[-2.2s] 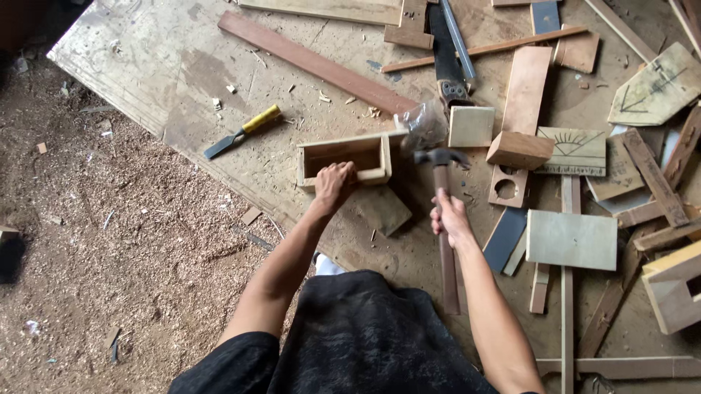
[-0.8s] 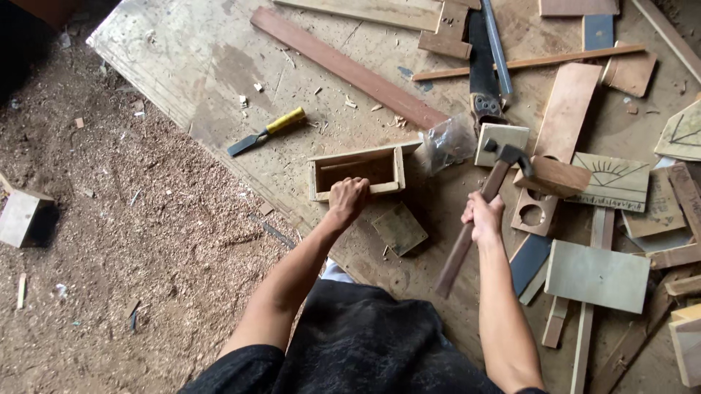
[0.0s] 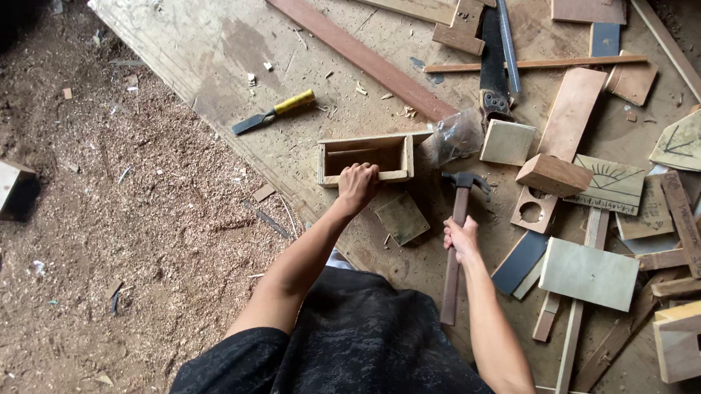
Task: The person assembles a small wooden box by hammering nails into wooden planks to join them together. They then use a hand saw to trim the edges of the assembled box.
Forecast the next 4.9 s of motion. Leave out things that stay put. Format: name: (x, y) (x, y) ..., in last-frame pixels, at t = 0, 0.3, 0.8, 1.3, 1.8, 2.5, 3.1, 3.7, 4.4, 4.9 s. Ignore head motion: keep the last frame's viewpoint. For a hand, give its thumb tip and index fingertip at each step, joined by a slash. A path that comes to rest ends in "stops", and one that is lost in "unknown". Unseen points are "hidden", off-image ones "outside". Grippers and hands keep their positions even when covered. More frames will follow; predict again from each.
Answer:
small wooden box: (367, 159) (369, 160) (369, 158) (366, 158) (370, 152) (375, 159) (377, 182) (377, 182) (346, 177) (336, 167)
claw hammer with wooden handle: (459, 216) (504, 181) (475, 172) (441, 190) (465, 225) (461, 225) stops
small metal nail: hidden hidden hidden hidden hidden hidden hidden (449, 209) (317, 151) (369, 171)
left hand: (374, 177)/(371, 176) (373, 172)/(371, 179) (366, 172)/(369, 174) (362, 175)/(371, 172) (374, 181)/(377, 163) (373, 189)/(379, 177) (322, 203)/(315, 199) (312, 194)/(317, 192) (317, 156)/(319, 155) (367, 177)/(367, 172)
right hand: (445, 220)/(451, 220) (487, 180)/(495, 183) (461, 175)/(467, 175) (429, 198)/(434, 196) (451, 228)/(456, 229) (447, 233)/(456, 243) (455, 199)/(451, 200) (452, 207)/(453, 205) (384, 204)/(386, 200) (453, 223)/(475, 216)

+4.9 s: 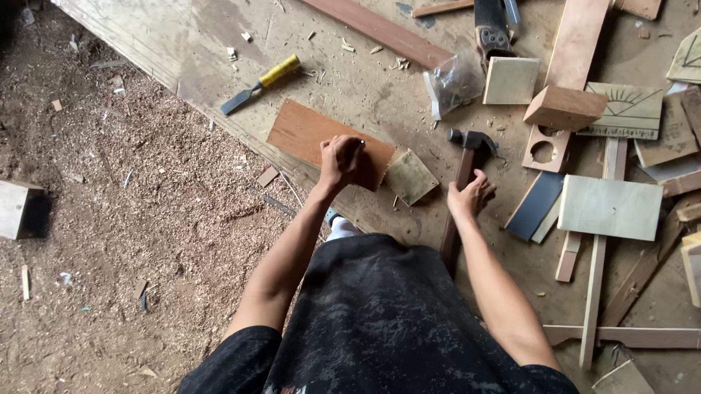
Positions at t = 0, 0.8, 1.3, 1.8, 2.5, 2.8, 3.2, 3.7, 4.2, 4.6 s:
small wooden box: (326, 142) (358, 119) (334, 88) (338, 86) (368, 117) (365, 107) stops
claw hammer with wooden handle: (464, 173) (464, 173) (464, 173) (464, 173) (464, 173) (464, 173) (459, 174) (432, 160) (410, 155) (394, 158)
small metal nail: (361, 142) (307, 134) (278, 138) (281, 141) (327, 135) (335, 136) stops
left hand: (361, 149)/(360, 143) (307, 138)/(309, 136) (280, 142)/(282, 142) (283, 145)/(284, 144) (327, 139)/(325, 135) (334, 139)/(332, 137) (339, 137)/(337, 133) stops
right hand: (456, 185)/(477, 174) (366, 163)/(362, 169) (344, 147)/(368, 109) (307, 153)/(307, 139) (416, 125)/(395, 102) (432, 155)/(448, 134) (441, 181)/(469, 174) (421, 175)/(437, 162) (401, 171)/(409, 162) (393, 169)/(397, 170)

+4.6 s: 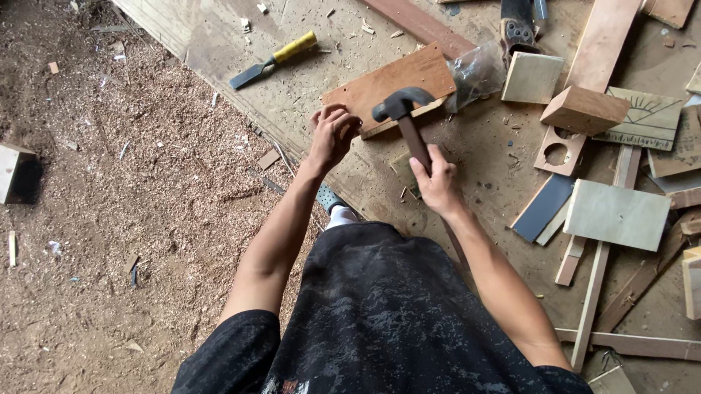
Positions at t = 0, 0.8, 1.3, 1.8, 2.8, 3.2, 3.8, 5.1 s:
claw hammer with wooden handle: (417, 148) (404, 145) (393, 148) (391, 151) (383, 154) (386, 154) (401, 148) (395, 156)
left hand: (359, 125)/(360, 121) (359, 125)/(361, 120) (360, 128)/(360, 122) (361, 131)/(361, 123) (347, 114)/(352, 130) stops
right hand: (413, 159)/(417, 160) (404, 159)/(407, 155) (400, 165)/(404, 155) (399, 167)/(402, 159) (391, 166)/(400, 173) (392, 167)/(399, 170) (404, 160)/(409, 159) (397, 167)/(406, 162)

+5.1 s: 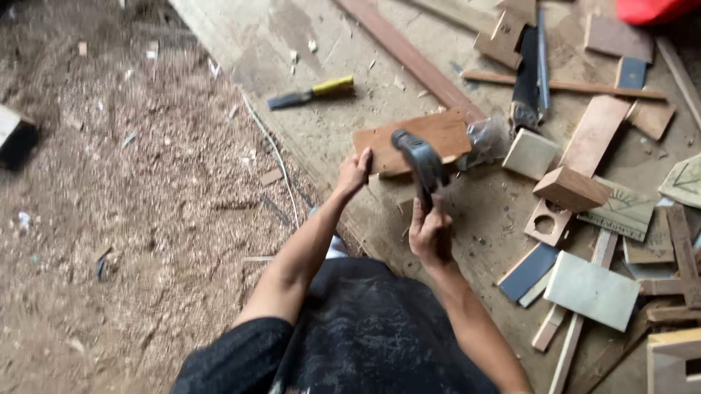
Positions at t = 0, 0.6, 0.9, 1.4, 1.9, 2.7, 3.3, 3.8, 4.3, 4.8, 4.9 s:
small wooden box: (413, 143) (412, 144) (414, 145) (411, 148) (411, 146) (415, 137) (405, 159) (419, 180) (397, 180) (387, 171) (399, 162)
claw hammer with wooden handle: (425, 190) (407, 197) (428, 193) (405, 199) (414, 195) (476, 256) (485, 255) stops
left hand: (367, 149)/(368, 170) (367, 150)/(369, 171) (367, 152)/(366, 173) (364, 156)/(368, 168) (362, 154)/(368, 172) (384, 131)/(386, 138) (439, 212)/(424, 201) (411, 222)/(413, 184) (388, 167)/(386, 171) (377, 146)/(371, 149) (393, 142)/(382, 138)
right hand: (419, 203)/(425, 200) (405, 204)/(416, 210) (420, 206)/(424, 208) (405, 209)/(416, 210) (411, 206)/(417, 214) (465, 255)/(464, 266) (451, 206)/(444, 192) (474, 196)/(470, 198) (437, 184)/(441, 175) (403, 203)/(409, 199) (396, 208)/(404, 202)

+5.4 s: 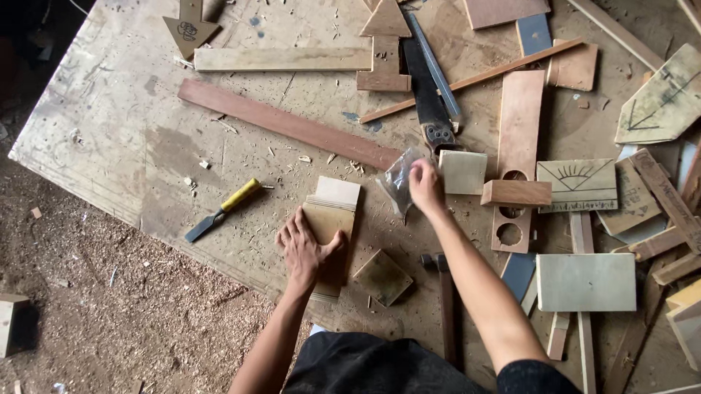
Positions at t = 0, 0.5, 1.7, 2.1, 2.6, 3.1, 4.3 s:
small wooden box: (326, 235) (329, 235) (294, 283) (294, 283) (303, 265) (285, 267) (270, 282)
hand saw with dark blade: (430, 106) (426, 113) (256, 338) (243, 330) (216, 362) outside (241, 363)
pale square wood block: (463, 173) (462, 183) (401, 180) stops
left hand: (343, 233)/(295, 207) (339, 233)/(294, 208) (263, 353)/(276, 330) (274, 363)/(268, 336) (245, 381)/(249, 375) outside (312, 359)/(303, 359)
right hand: (415, 171)/(414, 171) (425, 167)/(435, 145) (286, 363)/(292, 357) (267, 373)/(262, 350) (311, 244)/(319, 222) (253, 257)/(274, 247) (296, 327)/(303, 325)

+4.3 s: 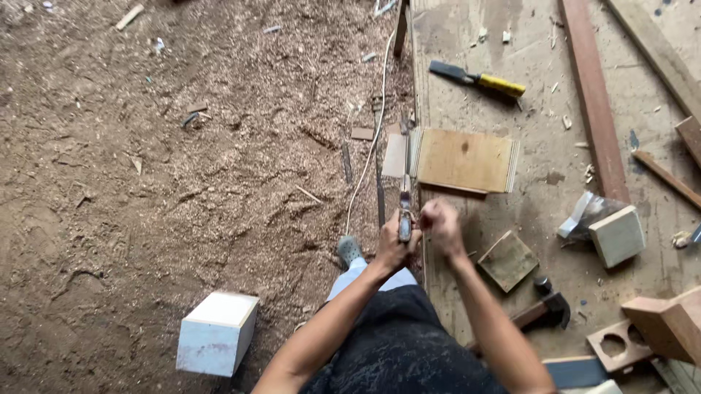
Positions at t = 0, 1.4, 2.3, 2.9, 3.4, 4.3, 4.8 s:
small wooden box: (455, 161) (458, 161) (459, 151) (461, 152) (463, 147) stops
hand saw with dark blade: (406, 175) (424, 154) (406, 158) (413, 171) (409, 174) (410, 154) (410, 156)
left hand: (419, 233)/(412, 225) (388, 135)/(386, 143) (386, 137)/(390, 150) (394, 134)/(393, 138) (392, 133)/(396, 138) (392, 130)/(394, 148) (392, 129)/(393, 147)
right hand: (429, 205)/(423, 209) (419, 219)/(422, 227) (401, 203)/(404, 210) (405, 222)/(408, 230) (404, 224)/(409, 235) (408, 198)/(408, 202) (406, 206)/(408, 210)

